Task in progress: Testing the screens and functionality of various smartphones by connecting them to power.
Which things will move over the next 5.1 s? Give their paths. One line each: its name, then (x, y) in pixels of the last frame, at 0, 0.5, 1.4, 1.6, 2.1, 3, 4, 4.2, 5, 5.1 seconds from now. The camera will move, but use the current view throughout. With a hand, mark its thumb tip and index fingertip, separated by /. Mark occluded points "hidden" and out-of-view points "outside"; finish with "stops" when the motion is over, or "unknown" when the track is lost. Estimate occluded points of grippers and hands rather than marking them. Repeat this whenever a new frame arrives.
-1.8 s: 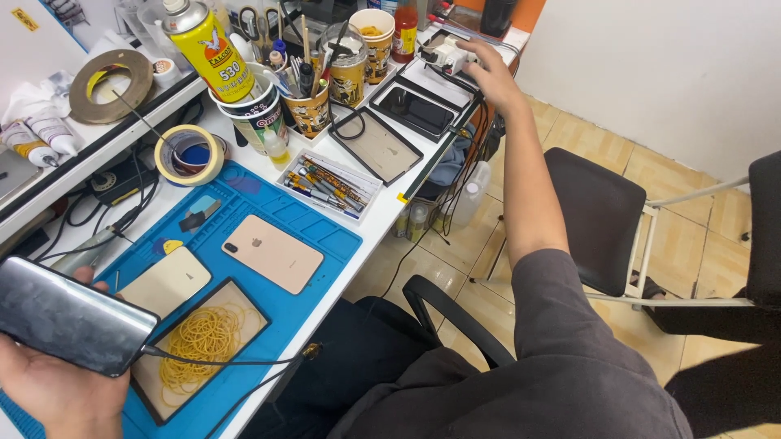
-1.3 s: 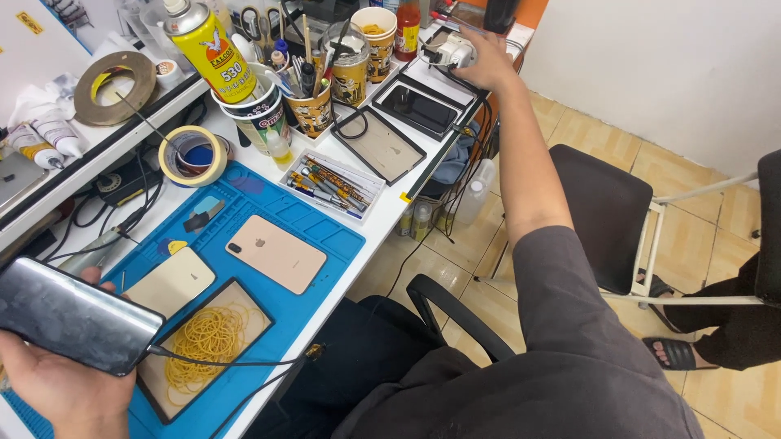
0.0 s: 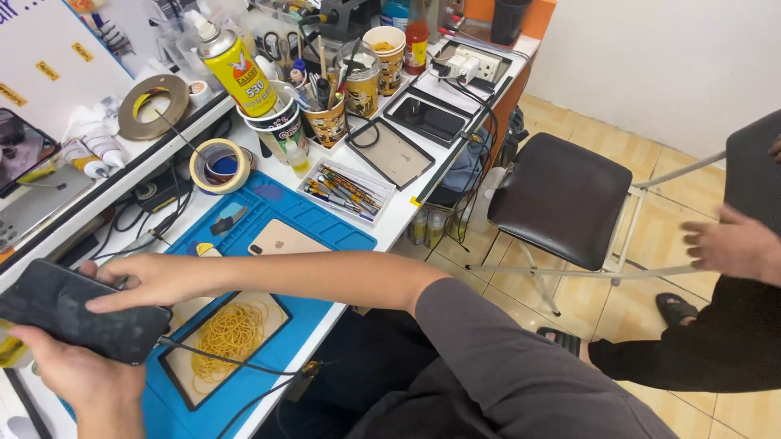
dark Oppo smartphone: (83, 311) (109, 278) (116, 280) (117, 281) (117, 282) (111, 297) (111, 294) (114, 295) (120, 266) (109, 273)
left hand: (19, 332)/(55, 267) (60, 294)/(78, 264) (82, 286)/(100, 269) (71, 288)/(87, 254) (67, 287)/(84, 253) (63, 289)/(95, 256) (62, 289)/(91, 249) (63, 292)/(86, 251) (77, 274)/(53, 264) (63, 283)/(38, 271)
right hand: (93, 304)/(107, 308) (120, 260)/(98, 257) (120, 282)/(98, 247) (128, 278)/(102, 241) (126, 275)/(100, 241) (127, 301)/(95, 250) (118, 300)/(88, 255) (121, 312)/(90, 260) (119, 240)/(100, 253) (103, 240)/(81, 264)

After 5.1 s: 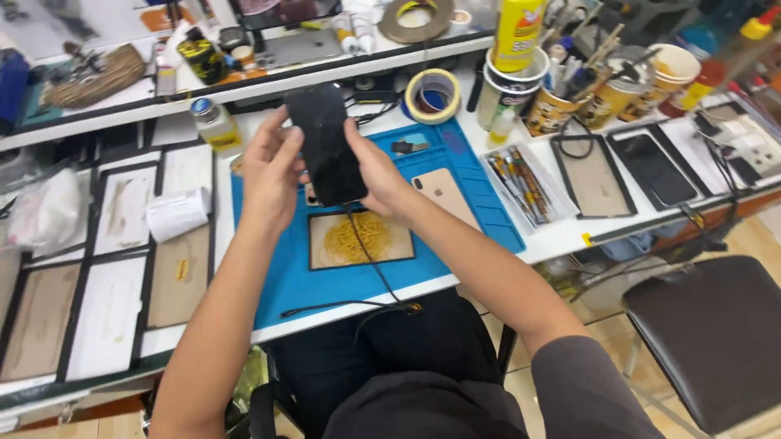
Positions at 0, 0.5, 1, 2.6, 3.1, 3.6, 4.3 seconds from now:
dark Oppo smartphone: (326, 145) (335, 147) (344, 152) (405, 93) (353, 131) (320, 136) (322, 129)
black charging cable with gold splitter: (411, 307) (411, 307) (411, 307) (323, 192) (400, 239) stops
left hand: (296, 133)/(287, 112) (319, 143)/(292, 98) (335, 157)/(302, 99) (274, 175)/(277, 169) (290, 164)/(297, 134) (302, 156)/(304, 130) (298, 148)/(299, 122)
right hand: (346, 119)/(314, 126) (341, 128)/(321, 140) (335, 140)/(326, 165) (420, 89)/(430, 59) (355, 131)/(379, 71) (328, 146)/(330, 102) (336, 145)/(332, 104)

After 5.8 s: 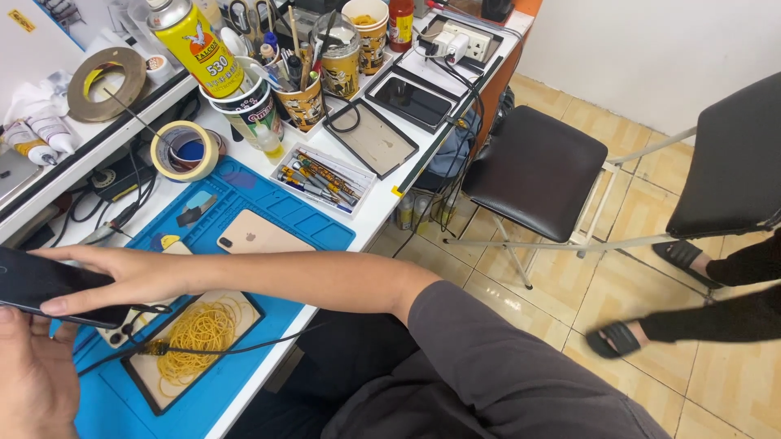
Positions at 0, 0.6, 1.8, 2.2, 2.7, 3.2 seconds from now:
dark Oppo smartphone: (55, 288) (46, 300) (50, 308) stops
left hand: (22, 311)/(22, 276) (25, 302)/(14, 260) outside/(6, 274) outside/(2, 275) outside (0, 328)/(29, 290)
right hand: (69, 301)/(27, 255) (75, 321)/(17, 279) (75, 333)/(14, 285) stops

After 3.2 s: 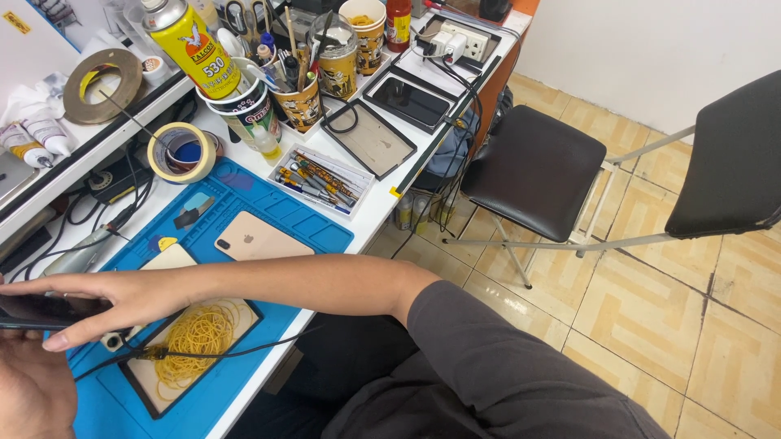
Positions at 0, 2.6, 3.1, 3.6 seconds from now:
dark Oppo smartphone: (49, 312) (81, 225) (51, 256) outside
right hand: (73, 334)/(12, 288) (89, 228)/(46, 239) (53, 242)/(34, 267) (18, 278)/(13, 299)

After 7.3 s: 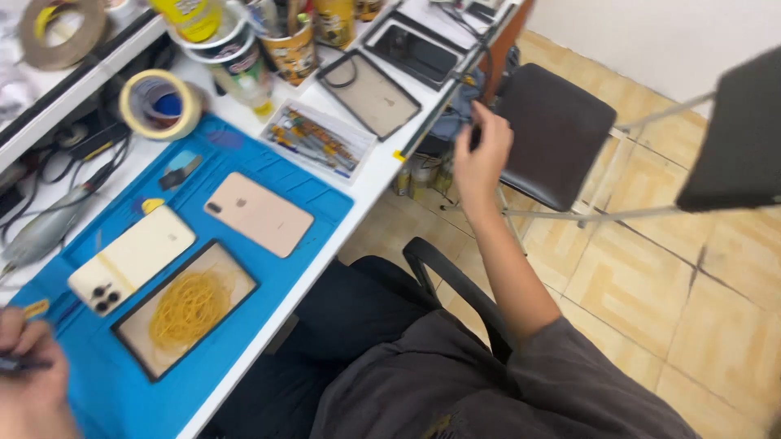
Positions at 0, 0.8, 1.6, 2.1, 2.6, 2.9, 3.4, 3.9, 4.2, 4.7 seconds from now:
dark Oppo smartphone: (20, 363) outside outside (10, 298) outside (3, 333) outside outside outside outside
black charging cable with gold splitter: (471, 104) (443, 87) stops
tray of yellow rubber bands: (185, 310) (169, 313) (122, 372) stops
left hand: outside outside outside (8, 306)/outside outside outside outside outside outside outside
right hand: (465, 129)/(471, 107) (151, 320)/(128, 285) outside (26, 268)/(34, 316) (17, 275)/(27, 290) (23, 287)/(29, 304) (23, 271)/(15, 317) (20, 364)/outside (54, 366)/outside outside

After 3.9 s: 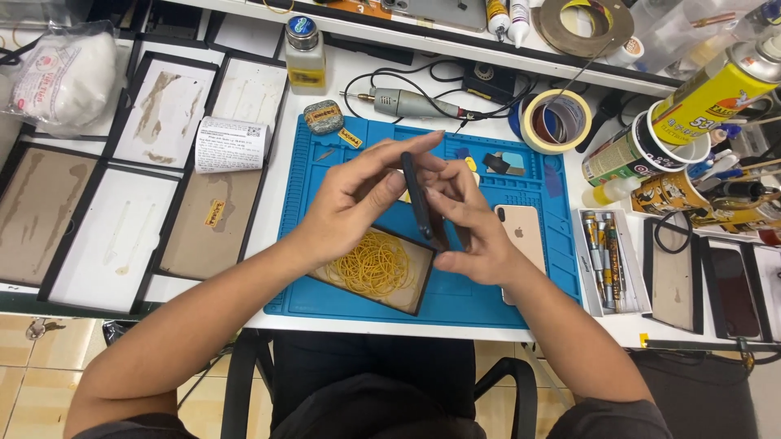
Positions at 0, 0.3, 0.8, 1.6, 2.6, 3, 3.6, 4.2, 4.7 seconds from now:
dark Oppo smartphone: (422, 201) (425, 206) (437, 175) (479, 296) (475, 311) (475, 314) (477, 331) stops
rose gold iPhone: (522, 243) (522, 243) (522, 243) (519, 244) (407, 150) (399, 146) stops
cream phone with yellow band: (449, 174) (449, 174) (449, 174) (449, 174) (449, 174) (449, 174) (434, 187) (435, 187) (447, 163)
left hand: (402, 178)/(433, 139) (405, 180)/(436, 144) (397, 155)/(381, 142) (461, 294)/(460, 287) (460, 308)/(452, 301) (460, 310)/(452, 300) (458, 315)/(456, 309) (455, 320)/(456, 308) (454, 322)/(449, 314)
right hand: (441, 259)/(424, 193) (425, 264)/(428, 201) (479, 181)/(433, 166) (500, 261)/(546, 228) (413, 174)/(407, 144) (411, 172)/(393, 136) (460, 221)/(460, 182) (456, 219)/(452, 177) (476, 198)/(483, 159)

